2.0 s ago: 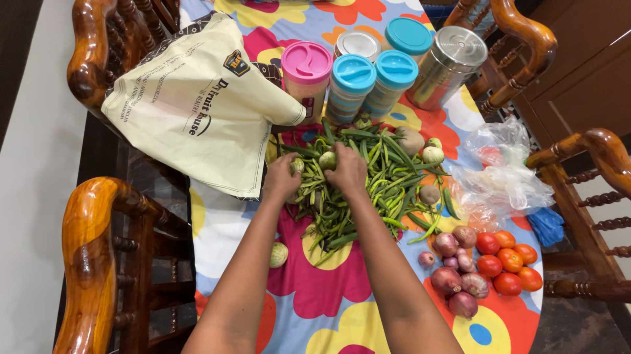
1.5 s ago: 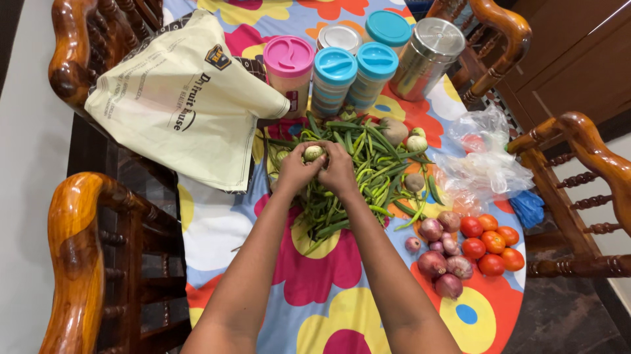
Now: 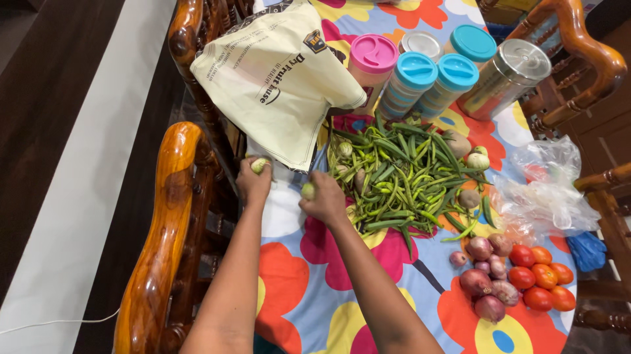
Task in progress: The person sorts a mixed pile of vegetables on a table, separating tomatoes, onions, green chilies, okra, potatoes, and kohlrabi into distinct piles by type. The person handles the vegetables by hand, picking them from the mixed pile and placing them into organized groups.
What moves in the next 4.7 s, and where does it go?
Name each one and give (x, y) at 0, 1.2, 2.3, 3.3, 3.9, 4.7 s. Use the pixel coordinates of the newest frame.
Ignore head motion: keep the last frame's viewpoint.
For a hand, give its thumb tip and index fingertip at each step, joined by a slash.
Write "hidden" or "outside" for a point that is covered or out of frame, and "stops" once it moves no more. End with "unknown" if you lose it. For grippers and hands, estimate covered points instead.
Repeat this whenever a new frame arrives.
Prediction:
cream Dry Fruit House tote bag: (276, 81) (279, 61) (280, 7) (285, 18) stops
green striped round eggplant: (260, 165) (271, 180) stops
light green round eggplant: (309, 191) (292, 174) stops
small pale green eggplant: (344, 149) (344, 149) hidden (346, 137) (286, 163) (294, 158)
left hand: (270, 166)/(258, 162) (275, 110)/(268, 103) (289, 90)/(282, 82) (299, 135)/(298, 127) (277, 159)/(272, 149) (284, 159)/(274, 147)
right hand: (304, 198)/(312, 180) (297, 129)/(318, 105) (317, 120)/(321, 105) (342, 142)/(350, 130) (289, 168)/(288, 155) (296, 176)/(304, 158)

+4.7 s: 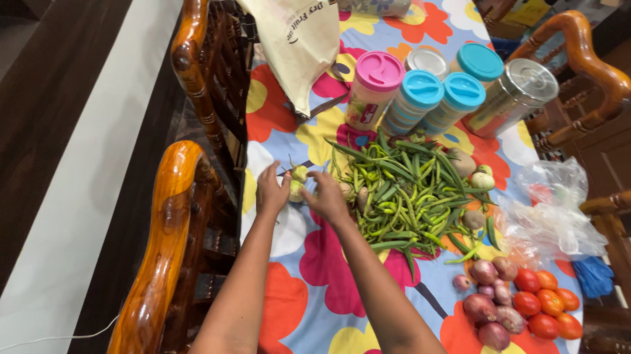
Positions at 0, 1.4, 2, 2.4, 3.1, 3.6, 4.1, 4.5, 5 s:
pale oval eggplant: hidden (377, 189) (402, 188) (418, 179) (286, 167) (281, 173) (276, 180) stops
left hand: (288, 174)/(278, 162) (362, 202)/(360, 172) (358, 198)/(358, 171) (360, 200)/(357, 170) (262, 161)/(263, 153) (278, 173)/(276, 165) (345, 169)/(341, 157) (418, 194)/(422, 166) (430, 200)/(447, 164)
right hand: (300, 192)/(308, 174) (375, 201)/(382, 182) (393, 195)/(410, 181) (409, 183)/(420, 171) (282, 177)/(282, 158) (284, 179)/(279, 166) (382, 176)/(383, 172) (434, 194)/(431, 186) (474, 185)/(487, 177)

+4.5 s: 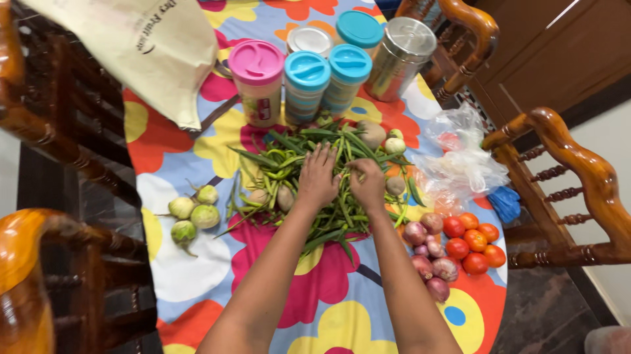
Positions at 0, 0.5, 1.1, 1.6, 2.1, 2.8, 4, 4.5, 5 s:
large whitish round eggplant: (394, 146) (393, 143) (399, 144) (362, 135) (209, 168) (185, 182) stops
left hand: (339, 176)/(334, 147) (354, 177)/(359, 138) (355, 175)/(361, 138) (334, 161)/(332, 131) (178, 172)/(177, 160) (187, 182)/(180, 175) (361, 168)/(360, 137) (358, 168)/(368, 142) (357, 168)/(367, 141)
right hand: (353, 172)/(348, 165) (391, 150)/(401, 139) (392, 150)/(409, 138) (355, 144)/(371, 122) (212, 182)/(200, 156) (204, 185)/(181, 175) (379, 158)/(379, 151) (396, 146)/(400, 137) (388, 150)/(394, 131)

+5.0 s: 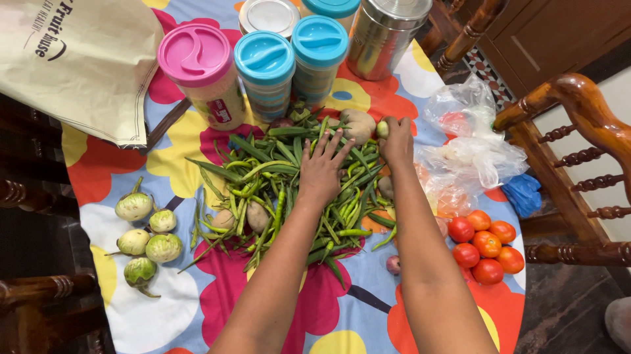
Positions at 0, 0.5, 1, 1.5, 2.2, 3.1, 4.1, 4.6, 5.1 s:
small pale green eggplant: (383, 129) (366, 131) (210, 172) (169, 189) (162, 198) stops
eggplant with dark green cap: (300, 114) (300, 114) hidden hidden hidden (304, 113) (299, 111) (294, 127) (184, 188)
left hand: (343, 172)/(353, 139) (338, 176)/(341, 142) (188, 186)/(178, 162) (162, 212)/(147, 190) (263, 186)/(253, 157) (286, 157)/(282, 135) (286, 158)/(282, 134) (283, 160)/(277, 135) (154, 195)/(145, 173)
right hand: (382, 142)/(388, 120) (357, 136)/(372, 117) (213, 183)/(208, 156) (175, 194)/(167, 177) (289, 166)/(290, 151) (303, 118)/(311, 110) (293, 123)/(316, 106) (292, 134)/(307, 116) (193, 198)/(185, 170)

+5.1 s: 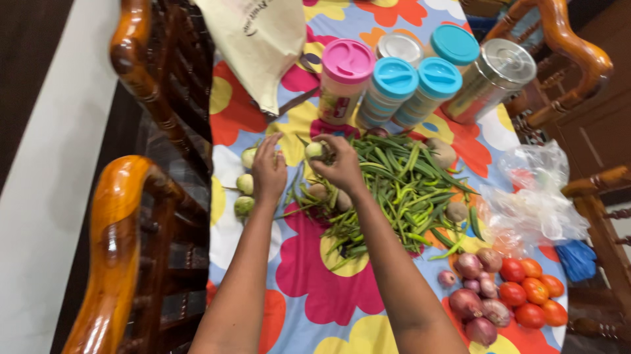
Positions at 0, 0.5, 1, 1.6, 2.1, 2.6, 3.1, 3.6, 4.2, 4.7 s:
eggplant with dark green cap: (317, 150) (229, 167) (240, 165) (229, 172) stops
light tan potato: (317, 192) (317, 192) (317, 192) (317, 192) (317, 191) (318, 191) (314, 192) (378, 179) (467, 206) (513, 190)
oblong brown potato: (343, 199) (343, 199) (343, 199) (343, 199) (343, 199) (342, 194) (357, 182) (407, 191) hidden hidden
left hand: (279, 153)/(279, 134) (216, 161)/(222, 152) (242, 166)/(229, 153) (304, 172)/(302, 156) (342, 197)/(351, 180) (313, 190)/(313, 182) (318, 200)/(311, 181) (383, 188)/(371, 165) (458, 217)/(464, 190) (477, 215)/(488, 203)
right hand: (312, 163)/(316, 139) (237, 176)/(223, 155) (259, 172)/(250, 159) (364, 181)/(364, 176) (374, 193)/(375, 185) (337, 210)/(344, 180) (361, 187)/(364, 173) (411, 199)/(420, 180) (450, 200)/(448, 195) (508, 185)/(504, 182)

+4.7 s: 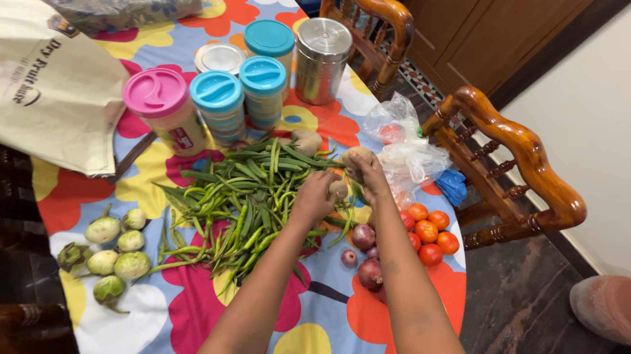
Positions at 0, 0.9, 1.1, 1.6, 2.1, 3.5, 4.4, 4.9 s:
light tan potato: (359, 157) (376, 168) (373, 168) (354, 162) (345, 160) stops
oblong brown potato: hidden hidden hidden hidden (359, 169) (358, 151) stops
round tan potato: (307, 146) (307, 146) (307, 146) (307, 146) (307, 146) (304, 150) (363, 172) (360, 172)
small dark round potato: (338, 190) (338, 190) (338, 190) (338, 190) (338, 190) (338, 190) (338, 190) (315, 201)
left hand: (334, 194)/(337, 179) (351, 186)/(343, 180) (343, 191)/(332, 186) (336, 199)/(332, 182) (336, 198)/(326, 166) (302, 184)/(293, 146) (304, 184)/(293, 146) (308, 194)/(302, 158)
right hand: (353, 154)/(356, 151) (366, 166)/(374, 166) (363, 168)/(372, 166) (340, 171)/(359, 159) (359, 157)/(355, 155) (300, 157)/(309, 142) (356, 174)/(370, 163) (311, 213)/(316, 194)

